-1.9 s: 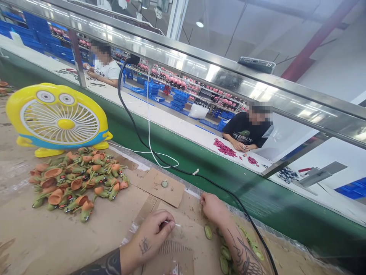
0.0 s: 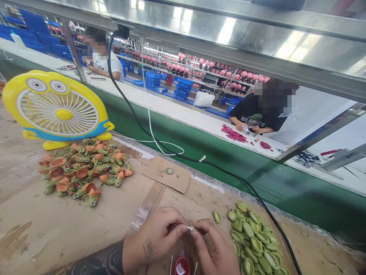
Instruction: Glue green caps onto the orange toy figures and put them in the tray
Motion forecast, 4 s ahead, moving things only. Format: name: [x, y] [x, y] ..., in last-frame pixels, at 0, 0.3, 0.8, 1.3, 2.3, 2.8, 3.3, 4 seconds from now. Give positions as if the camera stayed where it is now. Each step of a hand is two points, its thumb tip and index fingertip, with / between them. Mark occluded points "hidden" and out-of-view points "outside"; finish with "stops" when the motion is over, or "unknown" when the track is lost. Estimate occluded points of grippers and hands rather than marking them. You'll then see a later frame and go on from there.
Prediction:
white cotton swab: [185, 227] [182, 228] [189, 241] [190, 252] [187, 231] [188, 232] [188, 233] [185, 231]
left hand: [185, 225]/[185, 232] [186, 229]/[184, 236] [188, 239]/[184, 250] [188, 250]/[187, 259] [188, 230]/[185, 238] [189, 232]/[186, 238] [189, 232]/[187, 238] [187, 232]/[189, 237]
right hand: [195, 230]/[192, 231] [193, 235]/[191, 238] [196, 238]/[198, 260] [204, 249]/[205, 268] [209, 221]/[211, 234] [210, 218]/[223, 239] [213, 215]/[211, 225] [197, 236]/[192, 236]

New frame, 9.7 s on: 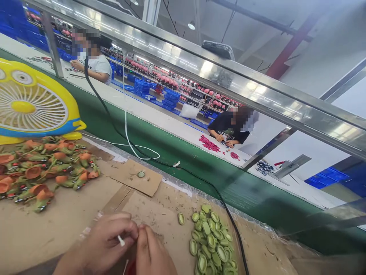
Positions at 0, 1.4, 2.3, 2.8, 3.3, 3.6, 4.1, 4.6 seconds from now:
white cotton swab: [120, 240] [125, 233] [118, 235] [122, 234] [126, 232] [129, 205] [137, 209] [137, 222]
left hand: [134, 228]/[132, 241] [135, 225]/[134, 234] [130, 231]/[128, 238] [131, 223]/[132, 233] [137, 227]/[134, 236] [134, 210]/[140, 207] [136, 212]/[148, 209] [143, 238]/[150, 232]
right hand: [139, 246]/[136, 227] [151, 238]/[139, 219] [142, 239]/[139, 219] unknown

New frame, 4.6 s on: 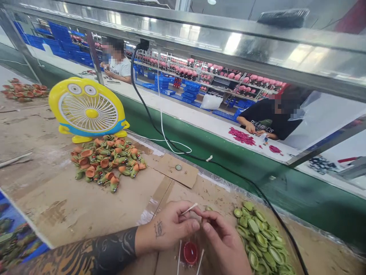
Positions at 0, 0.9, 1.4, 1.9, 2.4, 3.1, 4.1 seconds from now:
white cotton swab: [189, 209] [188, 218] [192, 220] [194, 220] [195, 213] [197, 220] [191, 203]
left hand: [201, 224]/[200, 220] [201, 238]/[201, 233] [197, 236]/[197, 238] [197, 237]/[196, 237] [195, 218]/[199, 232] [202, 224]/[195, 241] [192, 206]/[194, 213]
right hand: [204, 223]/[199, 217] [209, 234]/[205, 243] [202, 232]/[197, 232] [203, 234]/[197, 232] [202, 237]/[197, 229] [202, 235]/[203, 216] [221, 211]/[221, 221]

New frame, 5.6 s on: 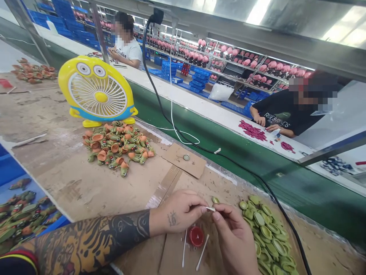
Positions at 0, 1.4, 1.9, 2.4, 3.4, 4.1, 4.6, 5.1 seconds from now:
white cotton swab: [207, 208] [211, 217] [209, 207] [212, 215] [206, 211] [206, 213] [205, 213] [209, 214]
left hand: [207, 209]/[210, 214] [212, 221]/[204, 232] [208, 206]/[208, 223] [213, 216]/[210, 228] [209, 202]/[202, 211] [209, 211]/[203, 213] [204, 210]/[202, 217] [205, 214]/[203, 219]
right hand: [214, 212]/[213, 208] [215, 216]/[213, 223] [227, 212]/[224, 211] [218, 215]/[216, 214] [220, 213]/[218, 217] [210, 216]/[204, 216] [212, 217]/[208, 218] [216, 217]/[215, 223]

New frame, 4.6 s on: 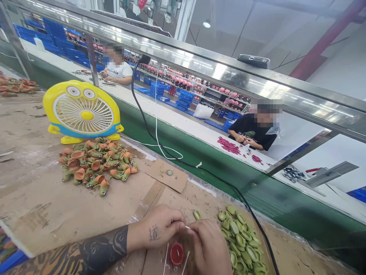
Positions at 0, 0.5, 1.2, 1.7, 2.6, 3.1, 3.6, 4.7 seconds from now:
white cotton swab: [186, 227] [189, 228] [184, 222] [183, 224] [183, 220] [183, 225] [186, 226] [185, 222]
left hand: [185, 224]/[183, 232] [185, 228]/[184, 234] [184, 223]/[186, 225] [184, 227]/[188, 227] [182, 222]/[184, 224] [184, 229]/[185, 230] [182, 224]/[183, 226] [182, 222]/[183, 225]
right hand: [192, 230]/[189, 232] [196, 230]/[195, 236] [197, 228]/[195, 220] [193, 229]/[188, 224] [196, 227]/[192, 225] [198, 228]/[194, 229] stops

